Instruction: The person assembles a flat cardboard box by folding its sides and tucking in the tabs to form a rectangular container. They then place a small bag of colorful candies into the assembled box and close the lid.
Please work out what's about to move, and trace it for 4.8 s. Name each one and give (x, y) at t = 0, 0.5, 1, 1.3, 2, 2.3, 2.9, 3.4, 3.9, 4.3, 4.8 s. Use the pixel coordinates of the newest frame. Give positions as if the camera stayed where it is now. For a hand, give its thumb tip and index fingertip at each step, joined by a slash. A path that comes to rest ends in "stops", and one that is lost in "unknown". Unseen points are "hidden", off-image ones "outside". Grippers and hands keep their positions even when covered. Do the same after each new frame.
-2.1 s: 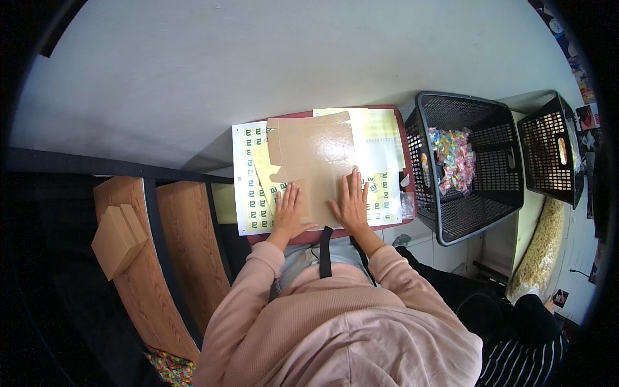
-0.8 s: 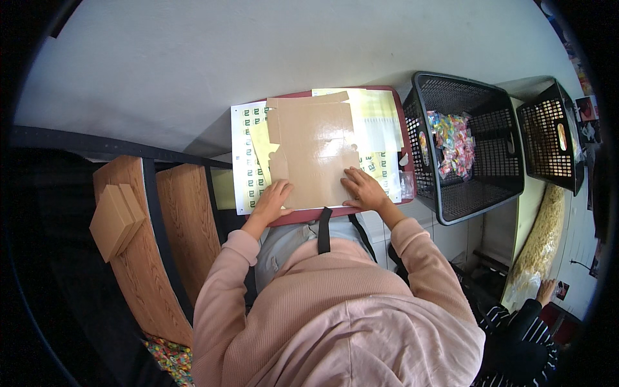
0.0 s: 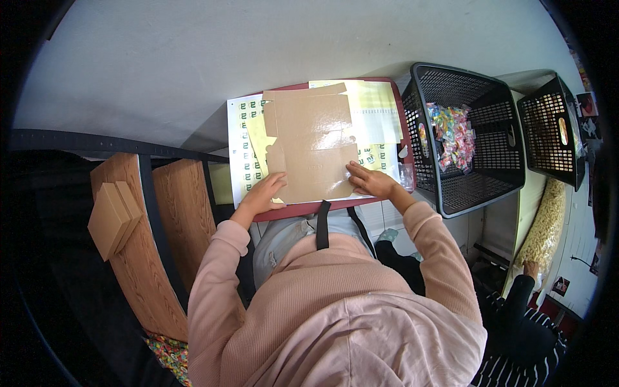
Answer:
brown cardboard box blank: (309, 144) (310, 142) (309, 135) (311, 136) (309, 136) (310, 136) (309, 136) (309, 139) (306, 142) (306, 158) (306, 159)
left hand: (282, 205)/(286, 184) (292, 197)/(293, 188) (287, 179)/(284, 178) (307, 178)/(305, 173) (311, 174)/(301, 152) (313, 176)/(303, 153) (319, 182)/(306, 150) (296, 182)/(268, 161) (277, 165)/(275, 157) (276, 183)/(276, 177) (267, 186)/(263, 178)
right hand: (358, 189)/(354, 178) (351, 196)/(345, 184) (341, 177)/(338, 173) (338, 174)/(336, 168) (313, 170)/(313, 148) unknown

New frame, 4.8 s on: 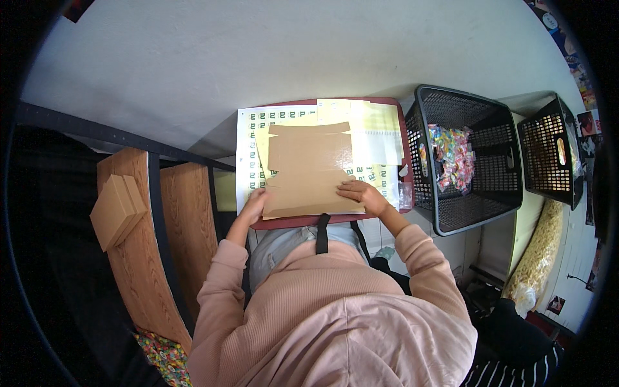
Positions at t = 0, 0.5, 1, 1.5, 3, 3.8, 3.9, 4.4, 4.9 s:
brown cardboard box blank: (310, 172) (313, 158) (313, 159) (312, 157) (312, 155) (302, 162) (302, 163) (296, 167) (308, 166)
left hand: (270, 196)/(267, 188) (281, 187)/(274, 180) (284, 175)/(274, 173) (291, 172)/(285, 152) (297, 179)/(285, 152) (267, 185)/(269, 178) (280, 193)/(275, 183) (268, 202)/(261, 191) (264, 171)/(258, 164)
right hand: (352, 200)/(340, 190) (345, 186)/(347, 181) (342, 175)/(354, 168) (331, 174)/(327, 153) (325, 182)/(339, 151) (333, 213)/(329, 207) (337, 212)/(329, 202) (347, 151)/(352, 148) (348, 198)/(355, 186)

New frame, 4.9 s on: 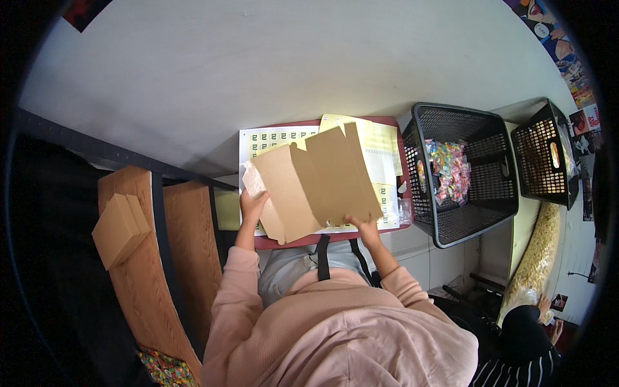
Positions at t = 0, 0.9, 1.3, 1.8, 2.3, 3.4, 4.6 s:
brown cardboard box blank: (309, 186) (315, 187) (302, 189) (294, 194) stops
left hand: (266, 191)/(260, 185) (319, 206)/(313, 184) (319, 207)/(313, 185) (308, 213)/(304, 198) (274, 186)/(269, 176) (308, 210)/(297, 186) (310, 209)/(296, 186)
right hand: (350, 216)/(355, 204) (359, 177)/(350, 176) (336, 181)/(327, 171) (295, 198)/(304, 174) (293, 201)/(303, 176) (317, 215)/(326, 196) (292, 184)/(308, 158)

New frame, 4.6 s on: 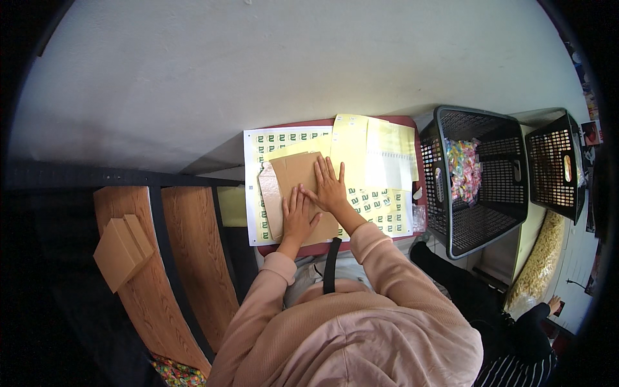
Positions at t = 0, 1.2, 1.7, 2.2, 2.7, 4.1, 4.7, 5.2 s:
brown cardboard box blank: (300, 196) (312, 194) (323, 189) stops
left hand: (320, 214)/(306, 190) (333, 206)/(338, 196) (348, 211)/(347, 180) (364, 215)/(362, 176) (362, 214)/(360, 174) (366, 208)/(357, 175) stops
right hand: (302, 188)/(319, 160) (347, 202)/(352, 185) (372, 191)/(379, 184) (372, 184)/(376, 180) (362, 188)/(362, 176) (362, 173)/(360, 156) (366, 179)/(362, 162) (373, 204)/(370, 188)

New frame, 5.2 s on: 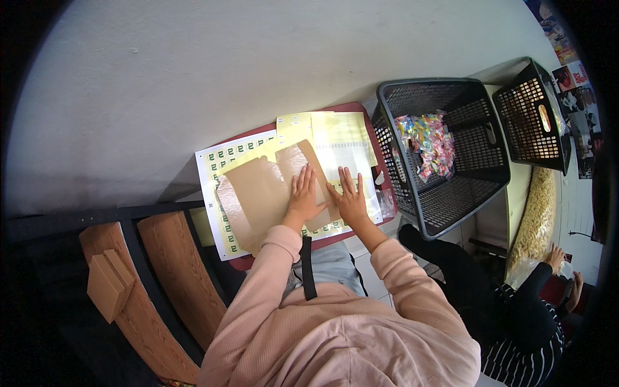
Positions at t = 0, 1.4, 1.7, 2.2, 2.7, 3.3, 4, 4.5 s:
brown cardboard box blank: (278, 194) (285, 188) (291, 201) (296, 208) (273, 220) (296, 213) (296, 217) (289, 206)
left hand: (328, 203)/(312, 169) (255, 199)/(222, 184) (229, 169)/(204, 141) (200, 181)/(199, 162) (164, 197)/(154, 175) (197, 308)/(228, 272) (165, 171)/(164, 156) (151, 154)/(141, 150)
right hand: (335, 199)/(329, 183) (349, 188)/(345, 180) (359, 155)/(360, 148) (377, 109)/(380, 86) (379, 143)/(352, 104) (360, 87)/(356, 89) (390, 77)/(387, 74) (387, 75)/(385, 74)

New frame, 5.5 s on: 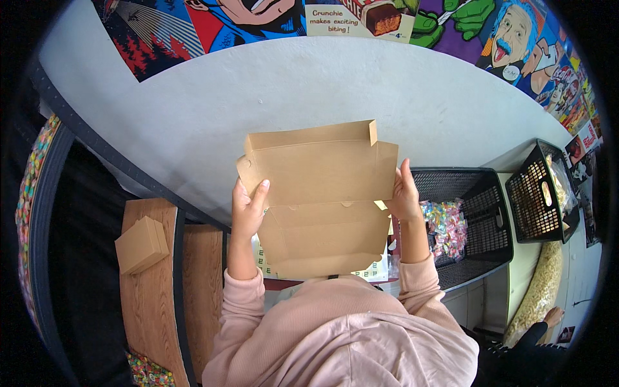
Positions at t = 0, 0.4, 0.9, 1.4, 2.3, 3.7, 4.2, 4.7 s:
brown cardboard box blank: (321, 198) (316, 195) (329, 194) (324, 203) (312, 209) (324, 199) (343, 200) (333, 195)
left hand: (264, 182)/(261, 165) (269, 182)/(258, 164) (267, 183)/(276, 166) (259, 180)/(279, 183) (246, 170)/(264, 175) (244, 169)/(242, 158) (333, 194)/(328, 192) (328, 199)/(319, 196)
right hand: (404, 160)/(366, 158) (368, 176)/(367, 154) (384, 173)/(386, 153) (381, 171)/(381, 153) (383, 185)/(362, 167) (364, 187)/(365, 184) (354, 203)/(355, 197) (356, 204)/(354, 201)

